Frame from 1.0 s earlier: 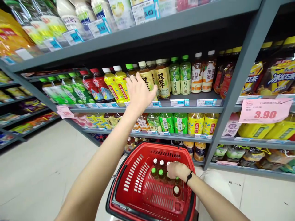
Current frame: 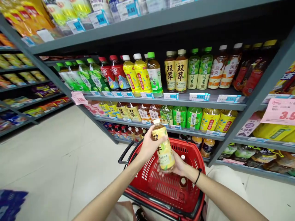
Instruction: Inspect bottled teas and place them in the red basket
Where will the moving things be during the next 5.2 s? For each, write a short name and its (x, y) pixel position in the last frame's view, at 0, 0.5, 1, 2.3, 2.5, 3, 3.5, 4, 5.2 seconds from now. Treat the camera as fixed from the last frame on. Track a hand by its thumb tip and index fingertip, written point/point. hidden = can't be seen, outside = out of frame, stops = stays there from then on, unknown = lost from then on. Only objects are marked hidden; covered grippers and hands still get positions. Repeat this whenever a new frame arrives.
yellow-label tea bottle with cream cap: (163, 147) (153, 152) (156, 162) (156, 161) (156, 162) (151, 151) (150, 152) (144, 154) (148, 158)
left hand: (168, 138)/(161, 127) (143, 143)/(145, 135) (150, 149)/(152, 139) (148, 148)/(151, 144) (148, 148)/(151, 144) (138, 136)/(147, 133) (136, 136)/(144, 135) (134, 136)/(141, 134) (138, 144)/(140, 139)
right hand: (164, 150)/(155, 166) (160, 154)/(153, 168) (165, 161)/(157, 190) (163, 163)/(160, 184) (163, 162)/(159, 186) (161, 161)/(156, 166) (158, 169)/(162, 155) (157, 166)/(154, 168) (158, 172)/(156, 167)

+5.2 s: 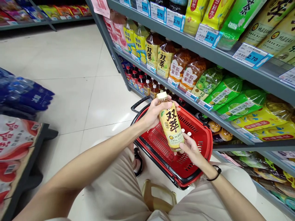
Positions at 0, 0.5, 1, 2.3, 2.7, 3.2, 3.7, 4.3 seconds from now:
left hand: (173, 104)/(171, 99) (178, 106)/(175, 102) (182, 110)/(175, 102) (181, 108)/(174, 101) (186, 116)/(180, 107) (176, 102)/(174, 95) (175, 101)/(177, 97) (181, 109)/(175, 100)
right hand: (179, 143)/(174, 135) (176, 143)/(182, 131) (175, 140)/(179, 128) (179, 137)/(185, 129) (175, 139)/(185, 131) (181, 140)/(166, 146) (179, 151)/(171, 140) (173, 143)/(187, 132)

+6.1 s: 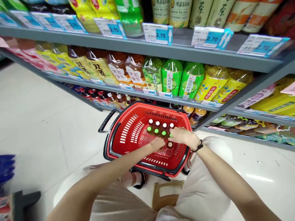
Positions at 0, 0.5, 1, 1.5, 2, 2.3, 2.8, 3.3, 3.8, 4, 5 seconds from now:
yellow-label tea bottle with cream cap: (161, 11) (161, 11) (161, 11) outside outside (145, 108) (141, 130) (141, 133) stops
right hand: (170, 139)/(172, 136) (172, 138)/(173, 136) (168, 142)/(170, 139) (165, 144)/(167, 139) (164, 144)/(165, 141) (154, 121)/(136, 132) (149, 133)/(138, 149) (146, 137)/(134, 154) (146, 138)/(136, 152) (146, 138)/(136, 152) (145, 139)/(138, 153)

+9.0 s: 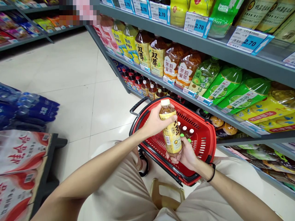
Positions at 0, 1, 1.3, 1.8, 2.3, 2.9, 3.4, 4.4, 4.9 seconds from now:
yellow-label tea bottle with cream cap: (171, 129) (171, 129) (171, 129) (171, 130) (171, 129) (165, 120) (166, 120) (164, 118) (165, 122)
left hand: (177, 117)/(173, 109) (177, 117)/(173, 109) (177, 117)/(173, 109) (177, 118)/(172, 109) (177, 117)/(173, 109) (169, 104)/(165, 96) (167, 103)/(164, 98) (156, 96)/(160, 99) (156, 95)/(164, 95)
right hand: (177, 137)/(165, 145) (177, 137)/(165, 145) (177, 137)/(165, 144) (177, 137)/(165, 145) (177, 137)/(165, 146) (176, 140)/(168, 139) (171, 145)/(175, 135) (177, 141)/(176, 125) (174, 148)/(182, 130)

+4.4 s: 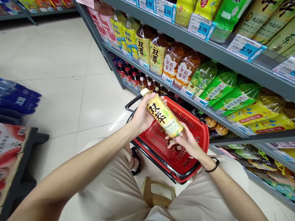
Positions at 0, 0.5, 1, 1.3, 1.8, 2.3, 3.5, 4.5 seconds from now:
yellow-label tea bottle with cream cap: (163, 115) (163, 119) (164, 117) (160, 118) (165, 119) (161, 121) (168, 115) (172, 120)
left hand: (156, 93)/(159, 96) (157, 92)/(164, 93) (155, 93)/(158, 96) (152, 92)/(156, 94) (157, 93)/(161, 95) (153, 98)/(158, 95) (158, 95)/(160, 97) (171, 105)/(172, 105)
right hand: (174, 138)/(173, 123) (171, 145)/(179, 128) (174, 138)/(183, 126) (175, 136)/(169, 130) (176, 141)/(186, 124) (176, 139)/(170, 129) (179, 136)/(189, 123) (186, 129)/(176, 131)

